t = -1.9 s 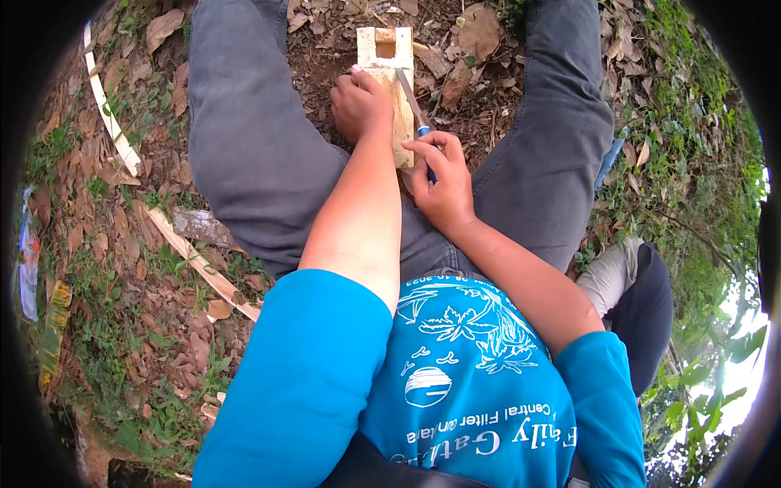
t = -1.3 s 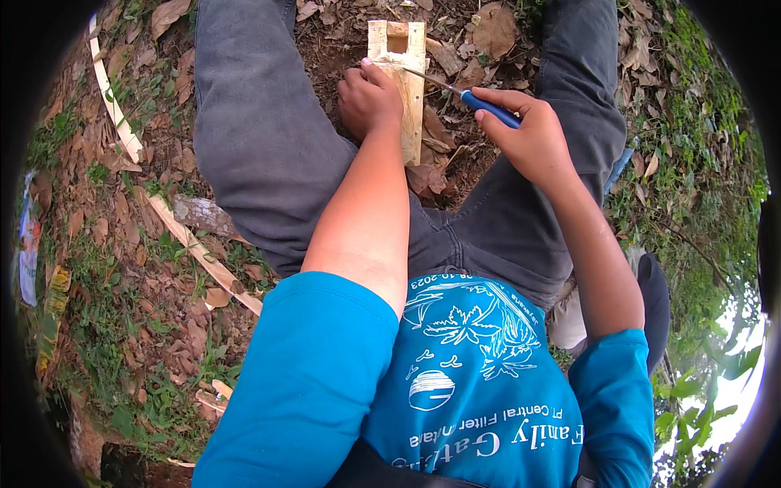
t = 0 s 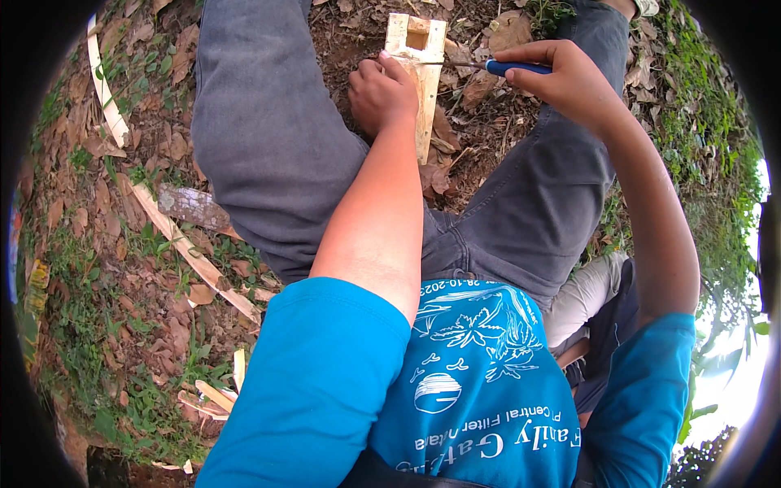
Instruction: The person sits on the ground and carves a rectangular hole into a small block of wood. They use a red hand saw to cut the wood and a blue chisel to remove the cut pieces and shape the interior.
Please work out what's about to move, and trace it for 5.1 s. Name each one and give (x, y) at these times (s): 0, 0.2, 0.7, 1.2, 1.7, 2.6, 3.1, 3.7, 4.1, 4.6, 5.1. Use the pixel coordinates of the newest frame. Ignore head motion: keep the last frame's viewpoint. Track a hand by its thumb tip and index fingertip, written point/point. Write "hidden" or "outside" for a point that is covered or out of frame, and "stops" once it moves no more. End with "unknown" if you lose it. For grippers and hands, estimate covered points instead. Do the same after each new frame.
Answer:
notched wooden block: (420, 85) (422, 85) (423, 84) (424, 84) (424, 84) (424, 82) (423, 84) (405, 73) (408, 30) (410, 47) (430, 41)
blue-handled chisel: (488, 66) (489, 67) (486, 62) (487, 65) (487, 65) (491, 62) (480, 63) (440, 122) (462, 85) (534, 70) (609, 65)
left hand: (385, 56)/(378, 72) (385, 56)/(378, 71) (388, 58)/(379, 72) (388, 58)/(377, 72) (388, 58)/(377, 71) (388, 59)/(379, 74) (387, 58)/(378, 72) (365, 46)/(364, 58) (434, 77)/(373, 43) (442, 99)/(369, 50) (432, 103)/(378, 50)
right hand: (512, 76)/(499, 59) (511, 76)/(501, 60) (511, 69)/(500, 55) (514, 72)/(501, 58) (514, 71)/(501, 57) (524, 68)/(512, 60) (496, 67)/(484, 56) (428, 145)/(424, 118) (444, 101)/(450, 73) (456, 41)/(455, 39) (549, 55)/(565, 44)

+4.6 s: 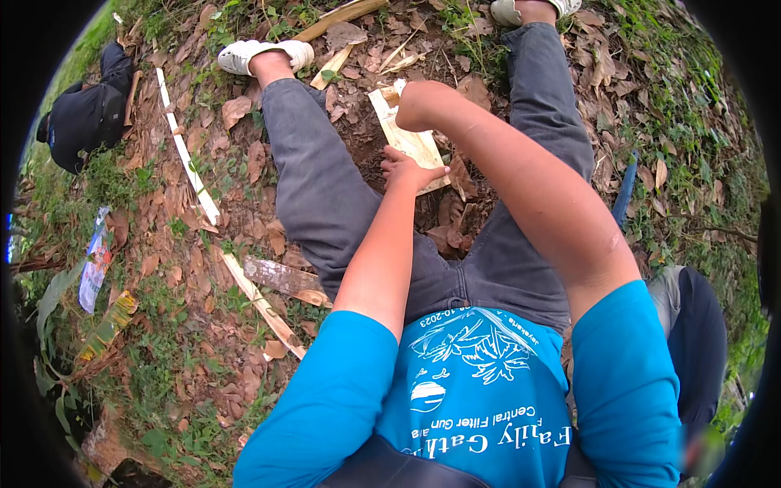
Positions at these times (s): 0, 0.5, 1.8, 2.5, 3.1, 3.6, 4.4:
notched wooden block: (410, 138) (422, 128) (396, 116) (396, 117) (380, 65) (370, 66) (383, 68)
blue-handled chisel: (456, 119) (497, 80) (586, 285) (586, 285) (586, 285) (586, 285) hidden
red-handled hand saw: (622, 201) (622, 201) (609, 232) (606, 229) (596, 229) (607, 244) (718, 275)
left hand: (447, 172)/(383, 148) (439, 178)/(389, 146) (400, 128)/(393, 79) (411, 156)/(362, 137) (359, 98)/(347, 61) (325, 97)/(336, 40) (353, 90)/(351, 49)
right hand: (414, 123)/(419, 122) (482, 100)/(496, 83) (553, 244)/(573, 238) (564, 264)/(577, 261) (549, 261)/(553, 260) (567, 271)/(569, 270) (700, 354)/(693, 341)

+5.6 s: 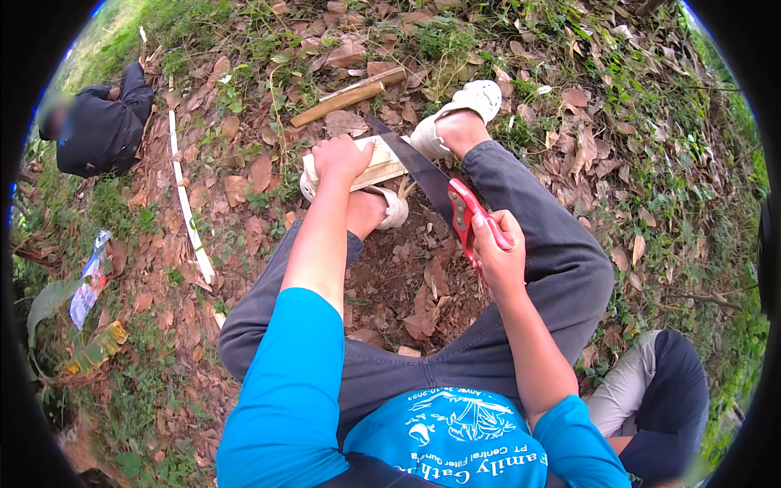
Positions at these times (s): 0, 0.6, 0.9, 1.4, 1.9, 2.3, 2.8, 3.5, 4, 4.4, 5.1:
red-handled hand saw: (434, 185) (441, 216) (437, 211) (429, 196) (438, 209) (433, 204) (422, 204) (420, 192) (418, 213) (404, 168) (409, 169)
left hand: (371, 143)/(340, 143) (375, 151)/(351, 142) (371, 149)/(346, 142) (370, 147)/(346, 142) (370, 145)/(348, 140) (372, 139)/(356, 146) (371, 136)/(353, 143) (378, 186)/(352, 139) stops
right hand: (474, 216)/(481, 229) (467, 255)/(472, 228) (454, 254)/(462, 227) (447, 236)/(455, 211) (466, 256)/(472, 229) (460, 233)/(462, 211) (440, 266)/(455, 235) (442, 231)/(451, 204) (441, 264)/(455, 230) (425, 192)/(433, 169) (432, 187)/(437, 165)

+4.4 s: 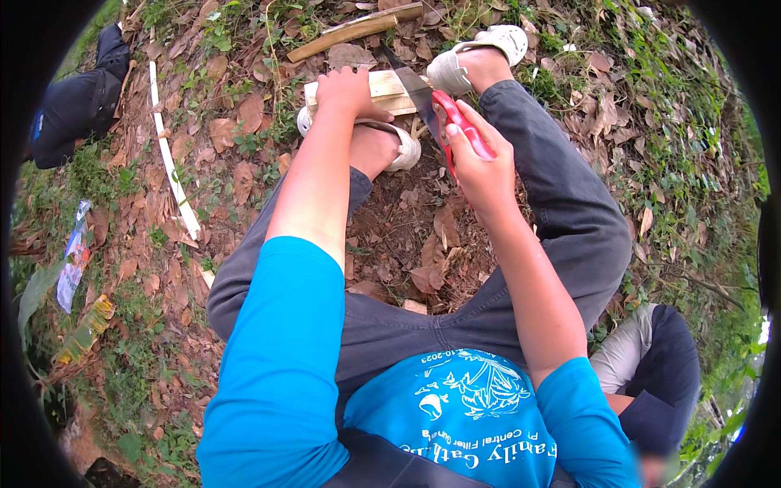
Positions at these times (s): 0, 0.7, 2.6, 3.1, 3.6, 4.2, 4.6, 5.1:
red-handled hand saw: (427, 104) (433, 105) (464, 158) (462, 148) (478, 167) (450, 136) (468, 159) (471, 166)
right hand: (452, 131)/(459, 108) (459, 127)/(463, 104) (506, 213)/(510, 181) (505, 208)/(510, 172) (537, 235)/(537, 191) (499, 170)/(500, 138) (524, 216)/(523, 178) (536, 231)/(537, 187)

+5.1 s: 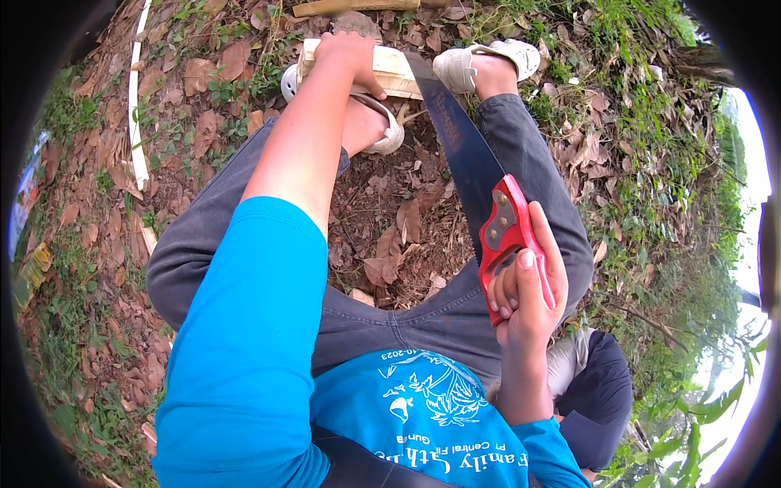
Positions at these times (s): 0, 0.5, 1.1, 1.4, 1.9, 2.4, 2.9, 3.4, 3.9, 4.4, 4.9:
red-handled hand saw: (475, 171) (455, 129) (438, 109) (449, 156) (434, 128) (436, 100) (431, 99) (457, 174) (442, 126) (460, 120) (465, 138)
left hand: (376, 96)/(364, 46) (378, 95)/(367, 45) (378, 94)/(367, 44) (380, 97)/(360, 49) (377, 94)/(365, 43) (377, 98)/(367, 46) (380, 96)/(369, 44) (377, 99)/(364, 45) (377, 99)/(372, 41) (382, 94)/(375, 43) (381, 100)/(382, 51)
right hand: (529, 251)/(532, 208) (494, 183)/(502, 152) (463, 135)/(469, 111) (476, 224)/(489, 189) (453, 180)/(467, 154) (464, 133)/(470, 111) (454, 146)/(464, 121) (483, 243)/(494, 208) (464, 172)/(474, 144) (489, 152)/(487, 129) (486, 188)/(491, 161)

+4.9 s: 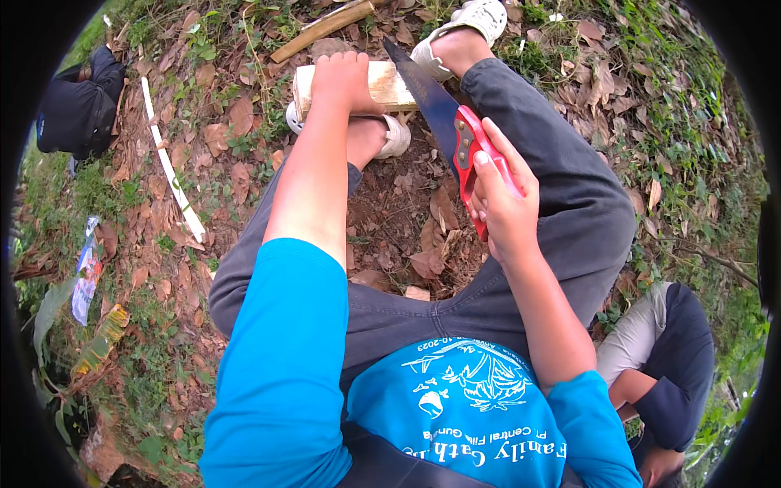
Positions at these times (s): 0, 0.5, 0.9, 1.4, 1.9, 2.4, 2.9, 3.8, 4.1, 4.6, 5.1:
notched wooden block: (369, 88) (360, 87) (356, 85) (354, 85) (365, 82) (360, 74) (355, 71) (378, 65) stops
red-handled hand saw: (442, 116) (440, 101) (442, 105) (460, 112) (470, 139) (449, 135) (422, 99) (405, 58) (454, 113) (416, 70) (447, 108)
left hand: (378, 108)/(359, 64) (379, 107)/(342, 69) (373, 103)/(340, 73) (367, 102)/(337, 70) (376, 107)/(343, 65) (375, 98)/(338, 61) (374, 88)/(332, 55) (402, 86)/(351, 51) (398, 87)/(347, 53) (402, 79)/(346, 48) (393, 76)/(345, 48)
right hand: (478, 156)/(480, 128) (478, 138)/(477, 111) (483, 155)/(482, 122) (512, 162)/(504, 134) (502, 217)/(509, 169) (485, 219)/(498, 172) (473, 193)/(482, 140) (433, 99)/(437, 62) (506, 187)/(510, 135) (454, 120)/(453, 84) (495, 182)/(497, 133)

